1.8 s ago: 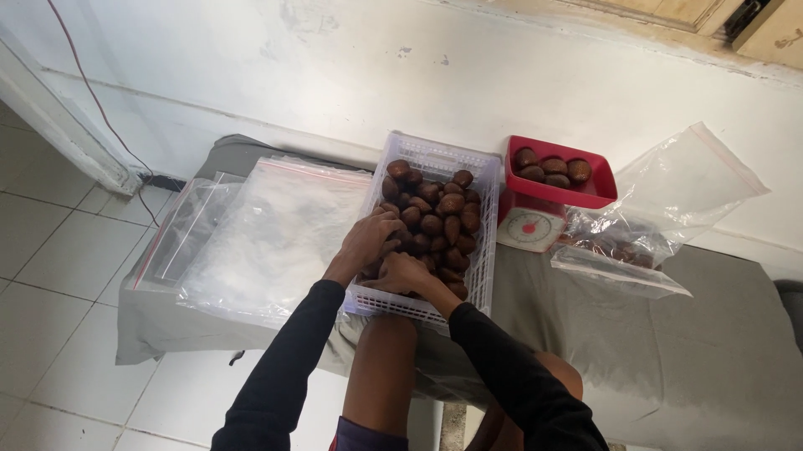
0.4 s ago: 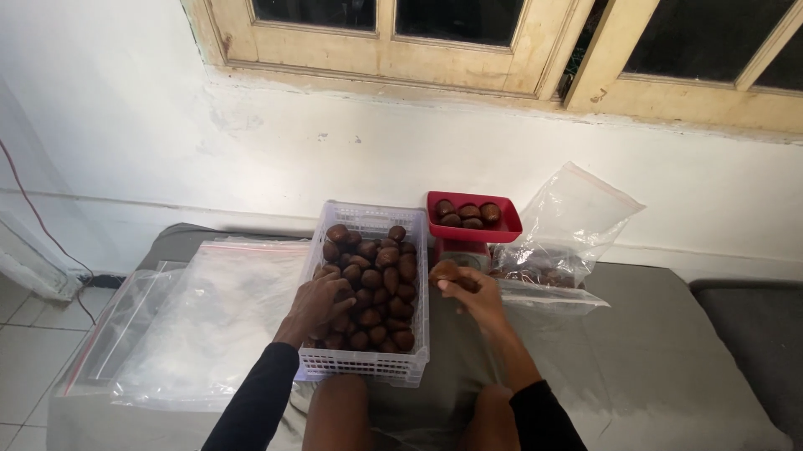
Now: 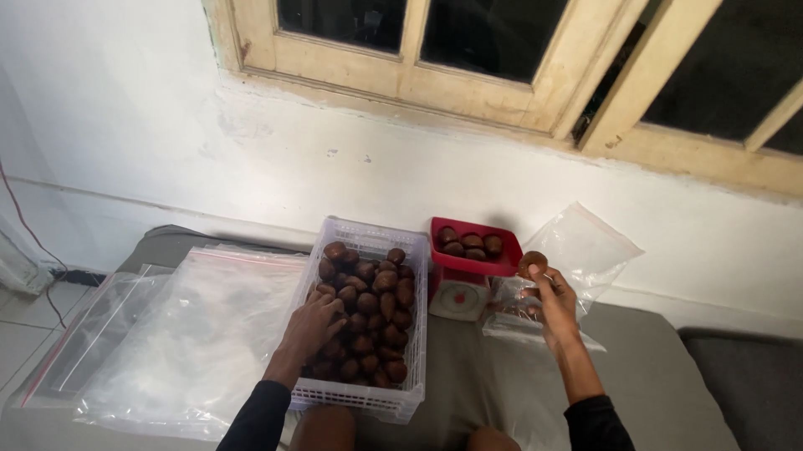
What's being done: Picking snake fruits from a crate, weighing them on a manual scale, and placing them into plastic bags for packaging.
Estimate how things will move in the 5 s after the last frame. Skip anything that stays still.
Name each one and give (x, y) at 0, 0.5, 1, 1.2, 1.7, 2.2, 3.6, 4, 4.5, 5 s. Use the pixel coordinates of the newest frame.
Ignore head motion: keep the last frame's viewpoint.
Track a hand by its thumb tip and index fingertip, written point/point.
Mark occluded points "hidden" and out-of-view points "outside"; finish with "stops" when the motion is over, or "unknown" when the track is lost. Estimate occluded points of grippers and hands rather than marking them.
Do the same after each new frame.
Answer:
brown snake fruit: (532, 264) (514, 242) (507, 254) (505, 253) (499, 256) (496, 256) stops
clear zip-top plastic bag: (201, 341) (201, 341) (201, 341) (201, 341) (201, 341) (201, 341) (201, 341) (201, 341) (196, 341) (211, 285)
left hand: (346, 322)/(341, 314) (346, 323)/(341, 316) (348, 321)/(342, 315) (347, 321)/(343, 313) (347, 320)/(342, 314) (349, 324)/(342, 315) (328, 323)/(327, 317) (265, 321)/(249, 300) (233, 321)/(233, 320) (205, 256)/(209, 251)
right hand: (531, 265)/(531, 269) (500, 254)/(513, 240) (501, 264)/(511, 260) (500, 265)/(508, 262) (493, 257)/(501, 259) (505, 257)/(496, 255) (377, 334)/(380, 324) stops

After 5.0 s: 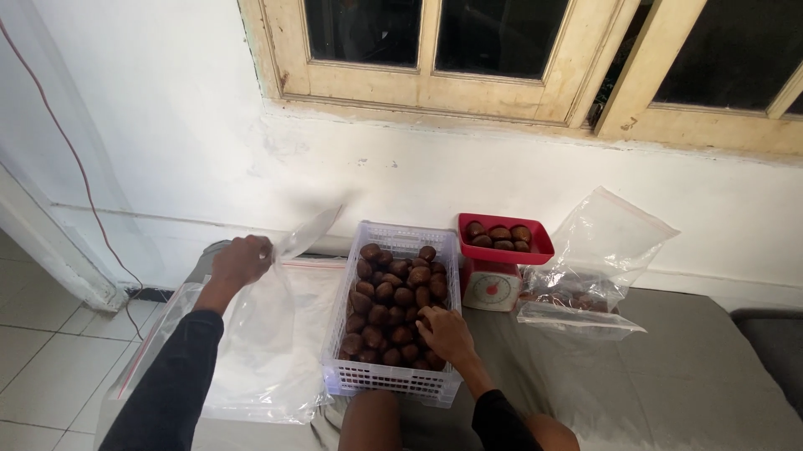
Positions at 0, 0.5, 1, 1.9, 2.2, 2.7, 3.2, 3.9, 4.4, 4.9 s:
clear zip-top plastic bag: (274, 282) (380, 284) (416, 282) (419, 296) (424, 296) (420, 300) (411, 305) (412, 309) (424, 311) (422, 305)
left hand: (265, 260)/(268, 256) (355, 268)/(368, 270) (351, 299)/(347, 277) (329, 329)/(331, 285) (402, 370)/(403, 350) (350, 360)/(377, 335) (351, 360)/(357, 340) (356, 367)/(349, 353) (357, 367)/(356, 354) (351, 355)/(353, 346)
right hand: (417, 320)/(419, 315) (447, 301)/(461, 261) (478, 275)/(480, 282) (465, 346)/(460, 349) (417, 364)/(434, 346) (422, 351)/(440, 356) (466, 350)/(470, 349) (468, 355)/(475, 345) (499, 341)/(497, 326) (498, 332)/(494, 319)

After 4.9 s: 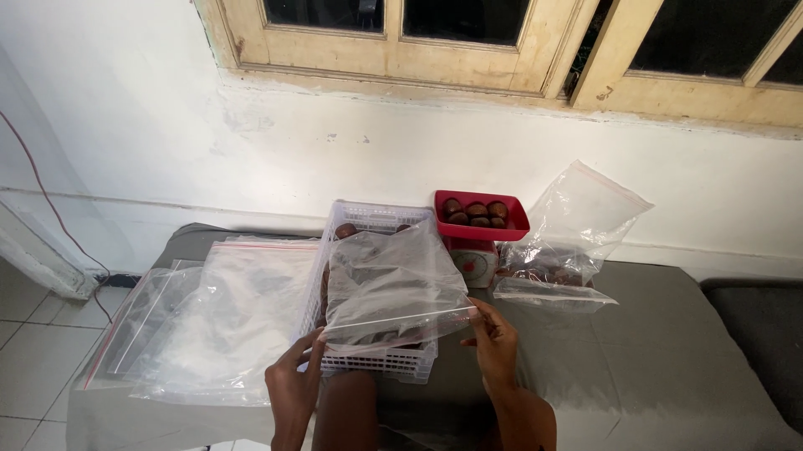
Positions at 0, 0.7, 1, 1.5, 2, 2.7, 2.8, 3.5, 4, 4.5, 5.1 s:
clear zip-top plastic bag: (391, 288) (389, 289) (393, 295) (394, 321) (386, 328) (382, 308) (380, 308) (381, 306) (381, 308) (377, 311) (386, 327)
left hand: (322, 340)/(324, 331) (317, 301)/(329, 298) (318, 298)/(324, 303) (336, 357)/(332, 377) (345, 375)/(339, 344) (341, 365)/(312, 313) (331, 367)/(319, 327) (325, 352)/(322, 350) (328, 342)/(333, 341) (315, 321)/(330, 332) (309, 326)/(307, 330)
right hand: (472, 311)/(469, 299) (465, 296)/(453, 292) (466, 299)/(460, 303) (480, 344)/(473, 339) (450, 354)/(442, 339) (444, 354)/(450, 310) (441, 353)/(449, 317) (452, 337)/(453, 326) (444, 330)/(445, 322) (446, 320)/(443, 304) (470, 328)/(475, 337)

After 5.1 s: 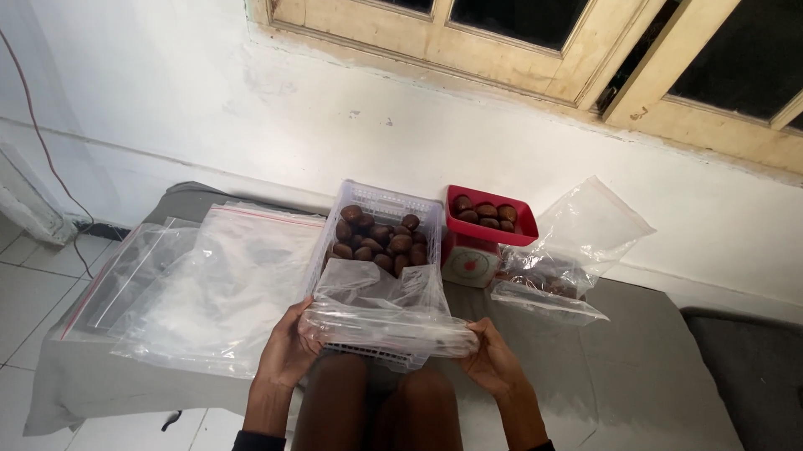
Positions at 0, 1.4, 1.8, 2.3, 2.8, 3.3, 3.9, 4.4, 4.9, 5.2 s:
clear zip-top plastic bag: (386, 313) (392, 306) (377, 302) (383, 288) (384, 300) (386, 302) (392, 328) (395, 332) (388, 322) (392, 312)
left hand: (309, 302)/(306, 305) (330, 335)/(320, 290) (323, 352)/(311, 324) (308, 329)/(302, 312) (321, 322)/(323, 315) (323, 317)/(334, 311) (321, 326)/(332, 327) (331, 370)/(333, 369) (338, 365)/(335, 330) (340, 360)/(332, 310)
right hand: (468, 324)/(472, 334) (455, 319)/(461, 281) (441, 347)/(448, 313) (460, 328)/(463, 315) (454, 322)/(457, 307) (456, 313)/(454, 300) (469, 333)/(468, 341) (461, 362)/(462, 345) (451, 357)/(446, 316) (443, 350)/(467, 289)

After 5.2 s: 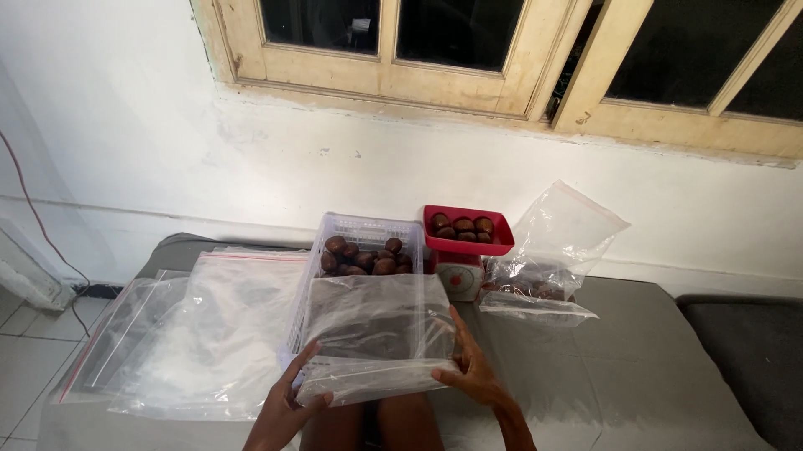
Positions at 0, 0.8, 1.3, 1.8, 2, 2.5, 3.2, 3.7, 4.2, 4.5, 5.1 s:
clear zip-top plastic bag: (379, 338) (377, 337) (376, 341) (377, 345) (382, 345) (389, 358) (380, 368) (388, 363) (388, 351) (393, 349) (396, 341)
left hand: (332, 393)/(321, 344) (321, 382)/(317, 364) (315, 388)/(305, 364) (310, 380)/(321, 369) (320, 366)/(332, 358) (316, 370)/(322, 370) (333, 405)/(309, 379) (335, 399)/(336, 377) (336, 407)/(321, 344) (337, 386)/(333, 363) (338, 380)/(327, 362)
right hand: (432, 370)/(450, 307) (441, 374)/(442, 354) (449, 370)/(450, 350) (450, 373)/(447, 353) (461, 362)/(458, 346) (466, 364)/(464, 370) (440, 386)/(452, 361) (458, 377)/(447, 359) (442, 396)/(453, 334) (445, 405)/(438, 346) (460, 365)/(464, 351)

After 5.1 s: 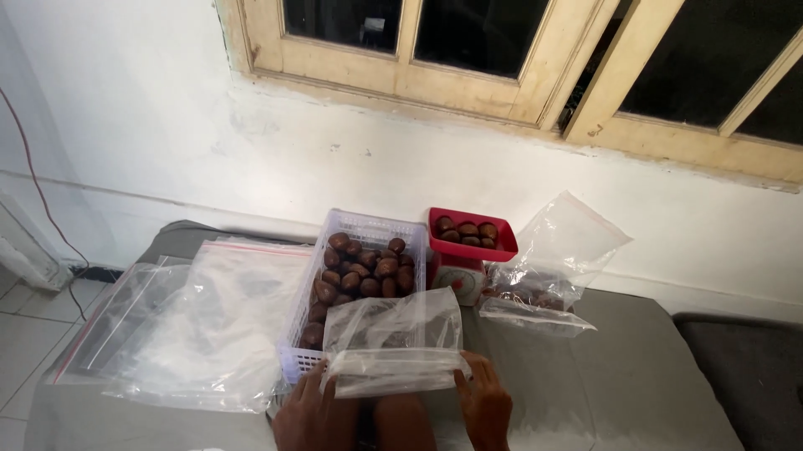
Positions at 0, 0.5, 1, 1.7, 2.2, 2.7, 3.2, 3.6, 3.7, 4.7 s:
clear zip-top plastic bag: (394, 342) (396, 333) (390, 370) (377, 398) (392, 365) (385, 361) (381, 375) (382, 358) (379, 363) (387, 347)
left hand: (334, 378)/(323, 359) (331, 377)/(325, 357) (321, 378)/(329, 366) (304, 382)/(315, 384) (328, 375)/(343, 381) (324, 368)/(313, 385) (336, 402)/(343, 367) (337, 404)/(318, 340) (336, 407)/(311, 339) (350, 380)/(343, 347)
right hand: (456, 370)/(461, 355) (464, 366)/(469, 347) (465, 370)/(455, 362) (464, 396)/(456, 396) (461, 373)/(459, 378) (457, 367)/(458, 364) (445, 376)/(434, 379) (431, 394)/(439, 345) (426, 403)/(437, 345) (411, 377)/(431, 346)

